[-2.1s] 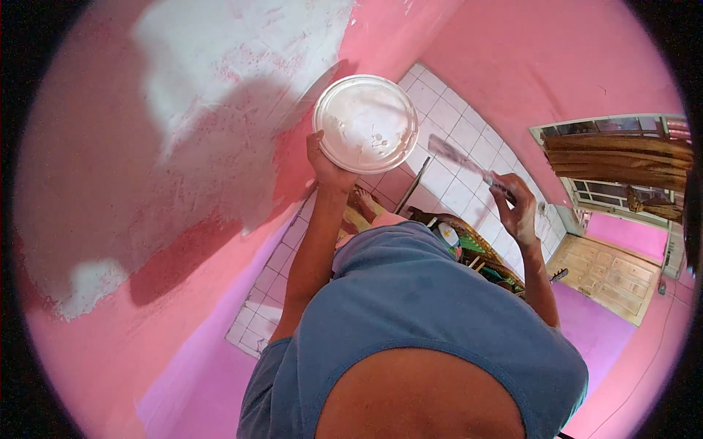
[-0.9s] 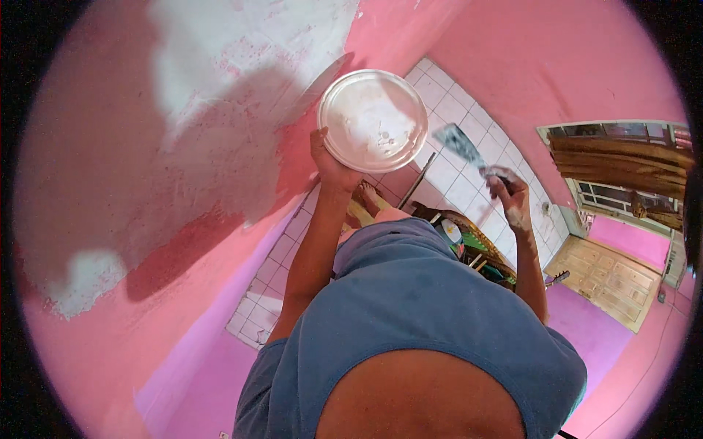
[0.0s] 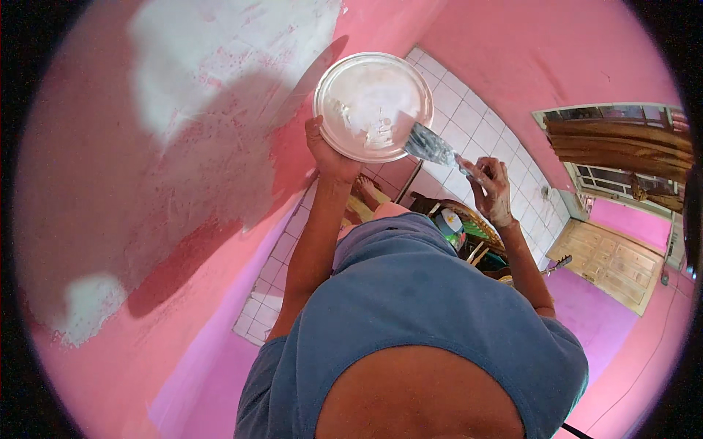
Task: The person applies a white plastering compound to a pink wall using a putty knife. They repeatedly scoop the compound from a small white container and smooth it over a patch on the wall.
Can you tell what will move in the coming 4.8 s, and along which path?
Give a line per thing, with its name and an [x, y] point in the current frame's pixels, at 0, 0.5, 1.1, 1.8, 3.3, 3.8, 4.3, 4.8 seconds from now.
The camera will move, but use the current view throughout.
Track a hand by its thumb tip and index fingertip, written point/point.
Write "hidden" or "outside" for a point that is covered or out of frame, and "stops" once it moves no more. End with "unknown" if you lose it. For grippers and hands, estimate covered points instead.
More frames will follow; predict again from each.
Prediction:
round white plastic lid: [373, 106] [368, 107] [381, 107] [387, 101] [329, 168] [323, 177] [324, 179] [320, 183]
metal putty knife: [447, 156] [486, 117] [485, 111] [471, 130] [335, 121] [302, 91] [291, 100] [295, 112]
left hand: [317, 116]/[338, 95] [318, 117]/[348, 89] [328, 114]/[354, 87] [343, 99]/[367, 83] [288, 184]/[302, 157] [299, 198]/[297, 168] [293, 205]/[296, 171] [302, 204]/[298, 174]
right hand: [476, 179]/[468, 161] [515, 137]/[509, 122] [512, 125]/[506, 107] [496, 140]/[486, 125] [368, 110]/[372, 102] [327, 72]/[335, 62] [317, 82]/[323, 54] [312, 91]/[319, 69]

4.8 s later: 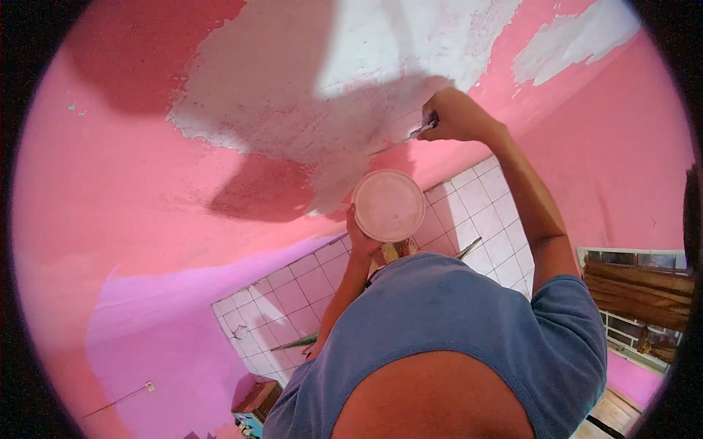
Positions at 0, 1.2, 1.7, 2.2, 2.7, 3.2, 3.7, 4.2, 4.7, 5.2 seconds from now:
metal putty knife: [406, 138] [434, 114] [446, 86] [418, 119] [439, 125] [450, 84] [437, 114] [481, 100] [457, 114] [455, 98]
left hand: [369, 211]/[374, 191] [408, 233]/[377, 189] [390, 217]/[382, 188] [366, 200]/[378, 184] [361, 206]/[382, 182] [359, 200]/[381, 188] [357, 202]/[379, 189] [359, 213]/[378, 188] [362, 224]/[376, 193] [360, 219]/[375, 189]
right hand: [425, 130]/[436, 118] [455, 102]/[469, 93] [469, 84]/[479, 74] [431, 106]/[440, 96] [456, 113]/[463, 102] [467, 77]/[477, 66] [447, 106]/[455, 98] [500, 96]/[505, 83] [471, 106]/[474, 102] [466, 85]/[472, 81]

